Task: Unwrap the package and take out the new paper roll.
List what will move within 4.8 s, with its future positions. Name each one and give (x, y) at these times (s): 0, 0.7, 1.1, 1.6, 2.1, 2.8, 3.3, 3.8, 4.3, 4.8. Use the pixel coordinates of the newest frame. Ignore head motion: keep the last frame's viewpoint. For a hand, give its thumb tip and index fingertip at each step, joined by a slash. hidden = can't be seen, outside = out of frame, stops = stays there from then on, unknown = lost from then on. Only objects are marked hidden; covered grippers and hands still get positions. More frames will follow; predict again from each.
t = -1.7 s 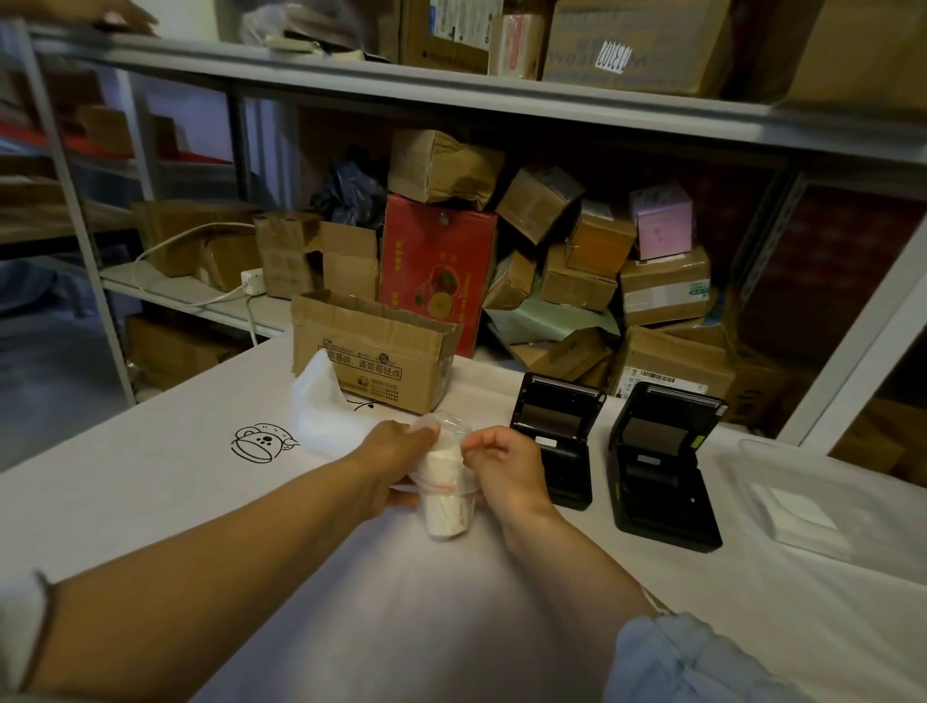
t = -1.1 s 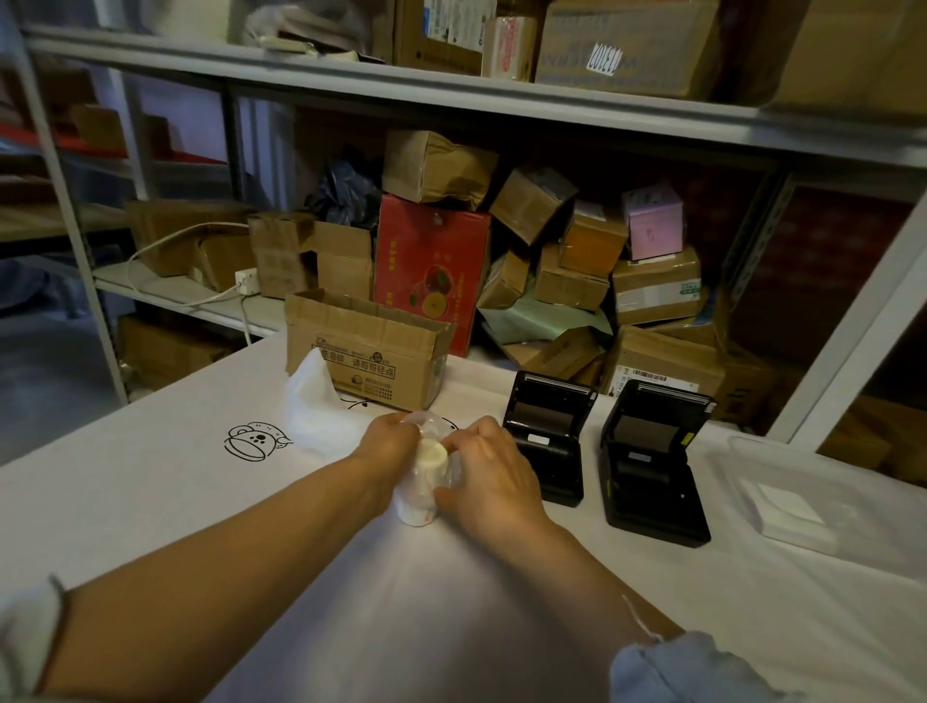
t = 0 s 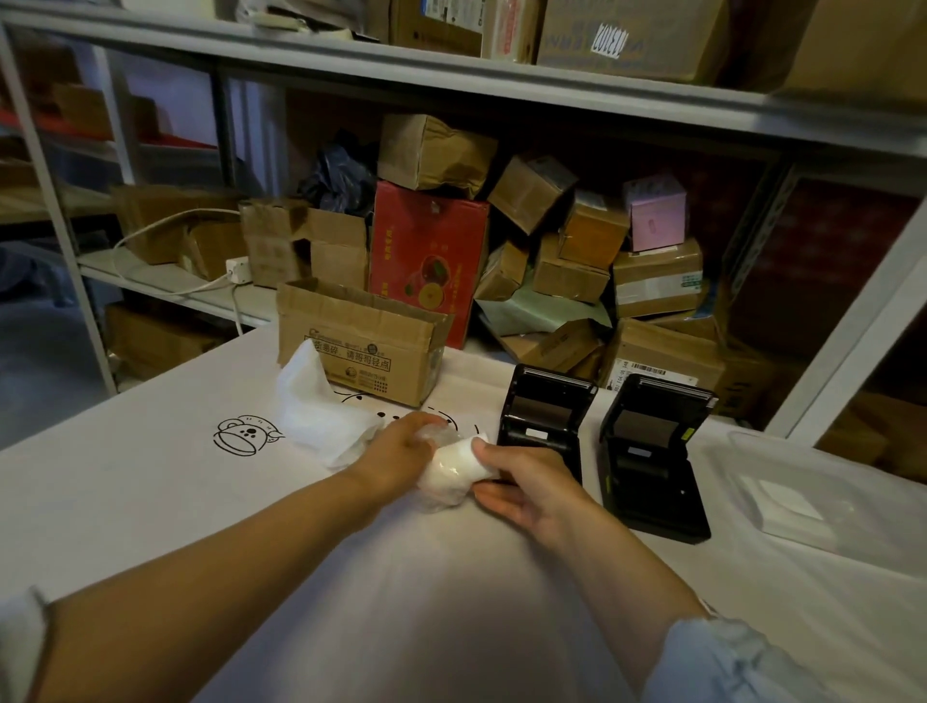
white paper roll with red print: (461, 464) (536, 441) (523, 502) (506, 501) stops
small clear zip bag with red strip: (443, 468) (467, 461) (454, 462) (465, 445) (461, 485) (392, 427) (411, 406) (420, 276) hidden hidden
open cardboard box with printed text: (361, 342) (361, 342) (361, 342) (361, 342) (361, 342) (361, 342) (361, 342) (362, 340) (355, 341) (351, 326)
left hand: (428, 436)/(448, 423) (459, 429)/(470, 412) (448, 432)/(460, 414) (462, 423)/(473, 398) (471, 480)/(468, 437) (396, 415)/(403, 395) (416, 386)/(419, 355) (358, 284)/(359, 258) (357, 314)/(359, 315) (356, 438)/(347, 407)
right hand: (469, 445)/(475, 452) (551, 441)/(563, 445) (537, 502)/(548, 478) (498, 443)/(504, 422) (481, 453)/(484, 452) (384, 424)/(382, 378) (406, 375)/(416, 361) (426, 285)/(429, 266) (349, 307)/(386, 341) (355, 410)/(357, 407)

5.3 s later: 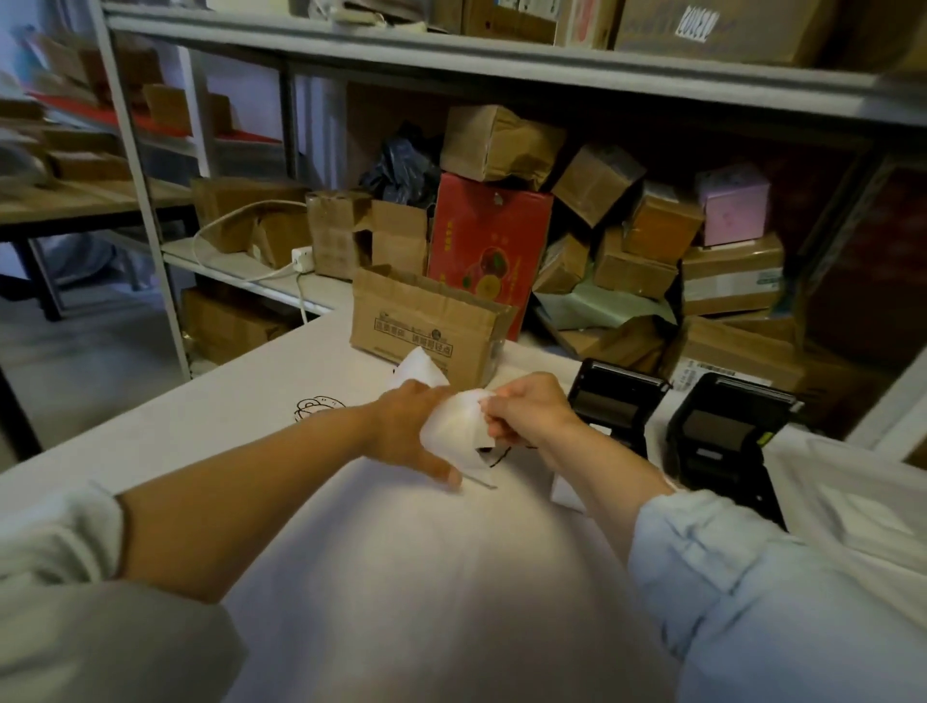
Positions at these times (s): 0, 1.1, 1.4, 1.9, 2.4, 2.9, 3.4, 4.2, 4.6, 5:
frosted white plastic bag: (449, 420) (466, 408) (463, 404) (463, 412) (478, 413) (486, 401) (464, 384) (470, 409) (476, 418) (477, 415)
left hand: (457, 471)/(457, 395) (463, 376)/(463, 378) (467, 357)/(460, 353) (418, 352)/(431, 349) (488, 356)/(490, 351) (452, 373)/(454, 377) (486, 328)/(491, 340) (491, 357)/(491, 362) (502, 369)/(501, 374) (513, 359)/(506, 363)
right hand: (486, 407)/(484, 412) (500, 402)/(485, 375) (507, 351)/(506, 352) (511, 374)/(509, 371) (521, 355)/(520, 358) (524, 318)/(517, 318) (468, 315)/(461, 331) (498, 355)/(480, 363) (503, 376)/(494, 378) (500, 387)/(490, 379)

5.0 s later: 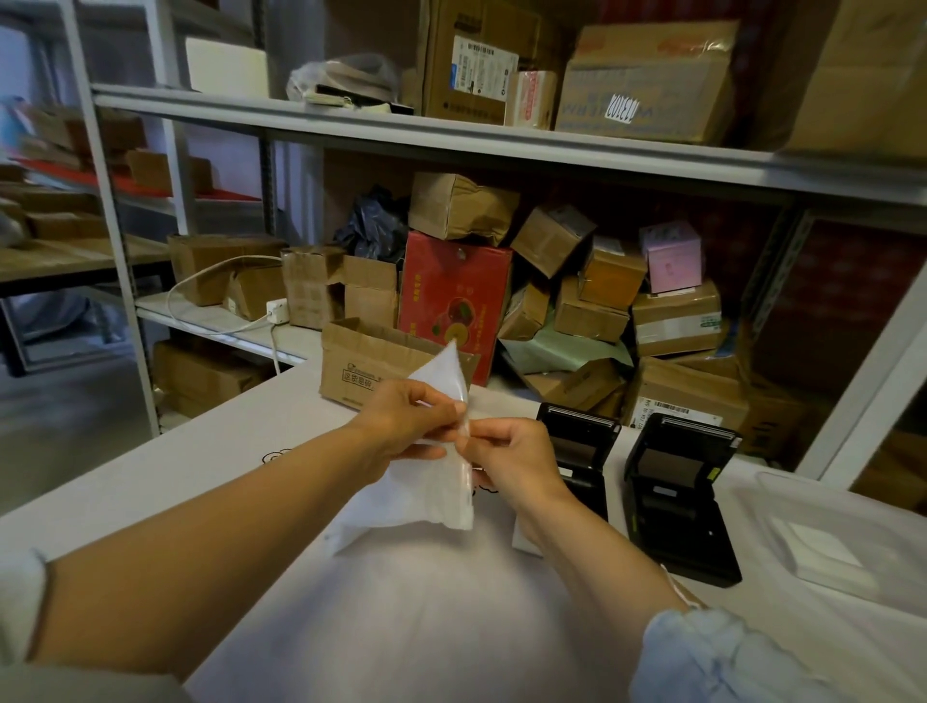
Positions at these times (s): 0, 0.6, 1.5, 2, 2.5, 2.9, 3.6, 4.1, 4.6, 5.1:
white paper roll with red print: hidden hidden hidden hidden (443, 561) (439, 574) (434, 555) (431, 543) (407, 501) (417, 504)
frosted white plastic bag: (416, 467) (428, 475) (444, 459) (453, 466) (449, 494) (436, 502) (412, 527) (430, 520) (418, 514) (414, 523)
left hand: (466, 408)/(460, 412) (475, 420)/(469, 440) (431, 403)/(456, 420) (441, 398)/(448, 420) (472, 418)/(471, 432) (444, 440)/(441, 464) (426, 441)/(432, 463) (449, 511)/(412, 506) (383, 468)/(395, 470) (381, 480)/(392, 472)
right hand: (455, 435)/(446, 427) (461, 439)/(464, 446) (446, 417)/(433, 448) (477, 456)/(467, 462) (479, 452)/(468, 459) (449, 442)/(440, 454) (430, 525)/(434, 539) (433, 482)/(427, 484) (446, 466)/(454, 449) (395, 526)/(409, 492)

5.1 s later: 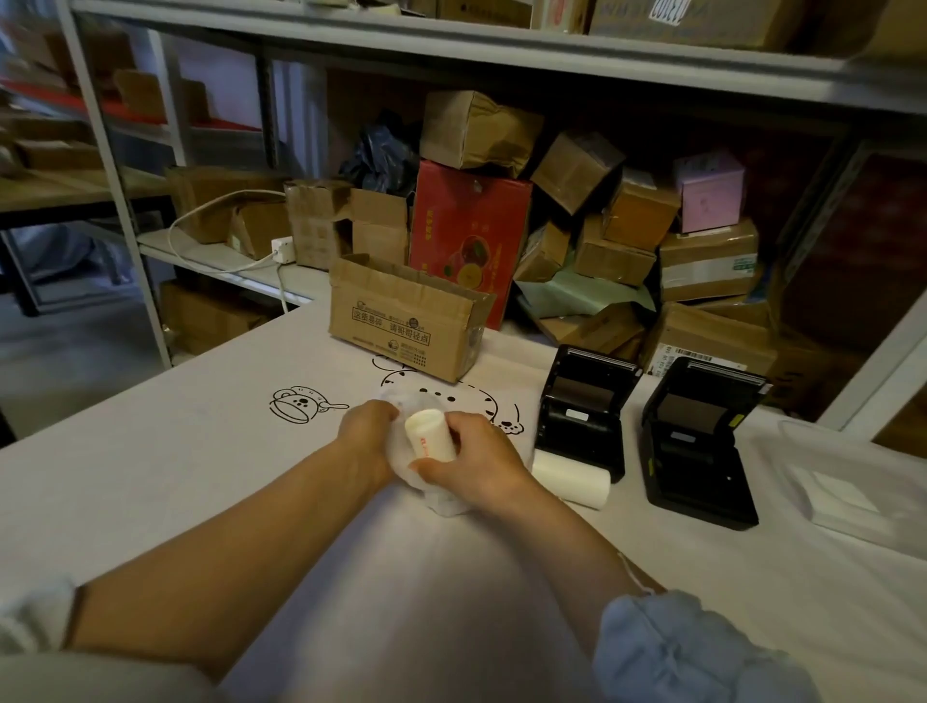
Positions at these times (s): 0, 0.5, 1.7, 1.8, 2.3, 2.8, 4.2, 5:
white paper roll with red print: (432, 442) (446, 436) (623, 511) (640, 512) (652, 515) stops
frosted white plastic bag: (427, 461) (442, 455) (481, 445) (487, 449) (491, 436) (429, 431) (427, 225) hidden
left hand: (394, 418)/(406, 411) (431, 390)/(445, 388) (471, 386)/(472, 381) (477, 387)/(478, 383) (493, 393)/(492, 357) (437, 337)/(423, 322) (402, 294)/(413, 267) (417, 334)/(424, 300)
right hand: (409, 463)/(423, 430) (426, 452)/(435, 430) (618, 529)/(608, 479) (645, 522)/(632, 476) (579, 405)/(562, 388) (449, 372)/(441, 372) (431, 235)/(429, 225) (439, 302)/(467, 272)

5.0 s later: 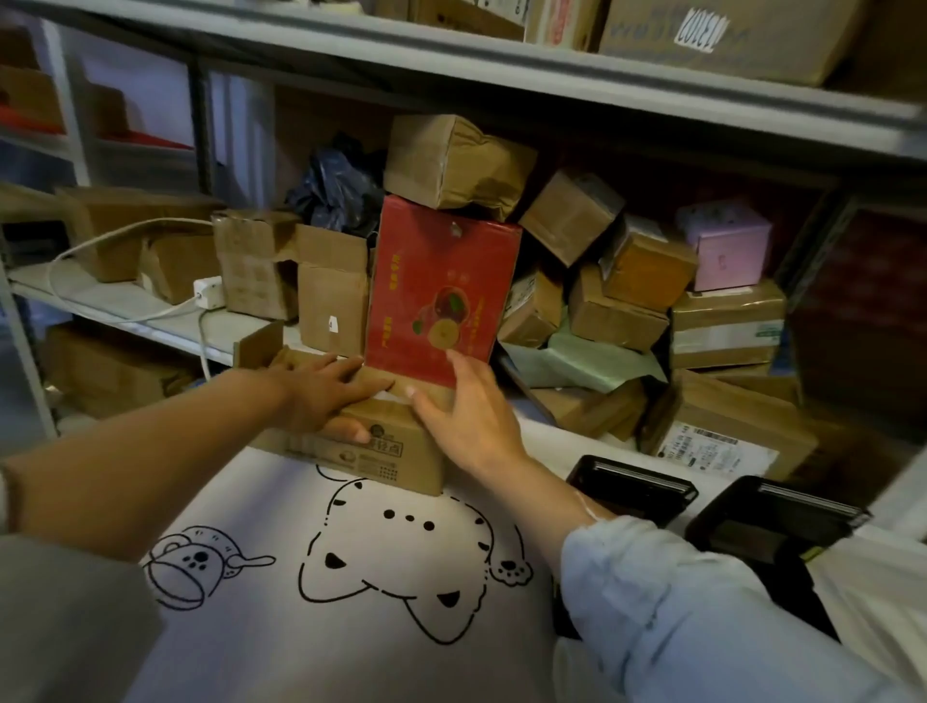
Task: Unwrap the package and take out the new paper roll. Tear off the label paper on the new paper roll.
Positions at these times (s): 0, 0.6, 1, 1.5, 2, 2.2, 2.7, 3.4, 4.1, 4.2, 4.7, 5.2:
white paper roll with red print: (577, 673) (577, 673) (577, 673) (577, 673) (599, 661) (604, 659) (687, 556) (736, 530) (735, 536) (728, 533) (733, 529) (737, 529)
open cardboard box with printed text: (348, 420) (351, 404) (358, 399) stops
left hand: (380, 431)/(390, 375) (371, 405)/(381, 369) (522, 480)/(516, 418) (561, 578)/(573, 524) (611, 702)/(609, 611) outside/(607, 611) (701, 580)/(668, 532) (735, 551)/(727, 499) (729, 528)/(753, 535) (703, 513)/(733, 509) (737, 540)/(755, 505) (748, 557)/(778, 518)
right hand: (412, 388)/(448, 342) (416, 391)/(450, 345) (570, 433)/(563, 414) (673, 602)/(662, 577) outside/(616, 636) outside/(628, 637) (702, 584)/(701, 556) (758, 557)/(730, 524) (766, 573)/(706, 526) (757, 572)/(705, 526) (778, 565)/(729, 514) (769, 559)/(758, 506)

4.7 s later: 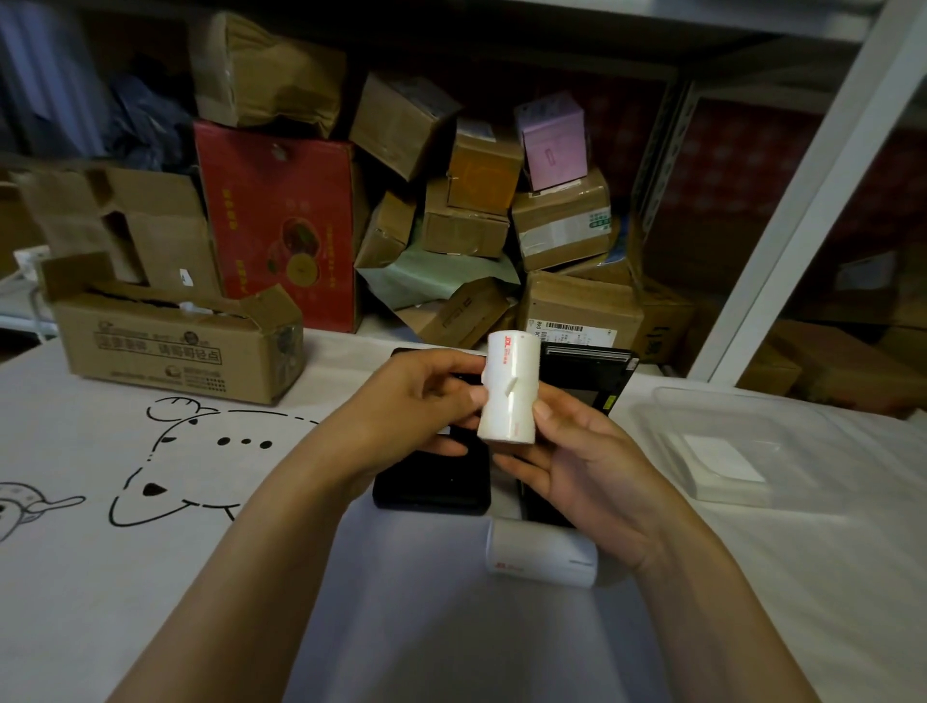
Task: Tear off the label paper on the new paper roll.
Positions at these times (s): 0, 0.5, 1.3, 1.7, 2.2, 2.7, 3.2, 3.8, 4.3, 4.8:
white paper roll with red print: (510, 387) (510, 385) (502, 390) (515, 413) (514, 419) (514, 415) (522, 419) (523, 417) (519, 410) (517, 388)
left hand: (489, 390)/(507, 357) (499, 402)/(513, 361) (506, 410)/(509, 353) (523, 424)/(538, 374) (521, 430)/(539, 374) (524, 421)/(533, 372) (531, 422)/(534, 381) (524, 433)/(534, 380) (517, 427)/(528, 372) (515, 415)/(528, 364)
right hand: (526, 404)/(502, 374) (518, 400)/(522, 361) (539, 374)/(523, 360) (539, 386)/(530, 376) (538, 387)/(529, 380) (537, 374)/(534, 358) (547, 376)/(540, 373) (545, 389)/(535, 375) (536, 396)/(532, 349) (539, 386)/(529, 353)

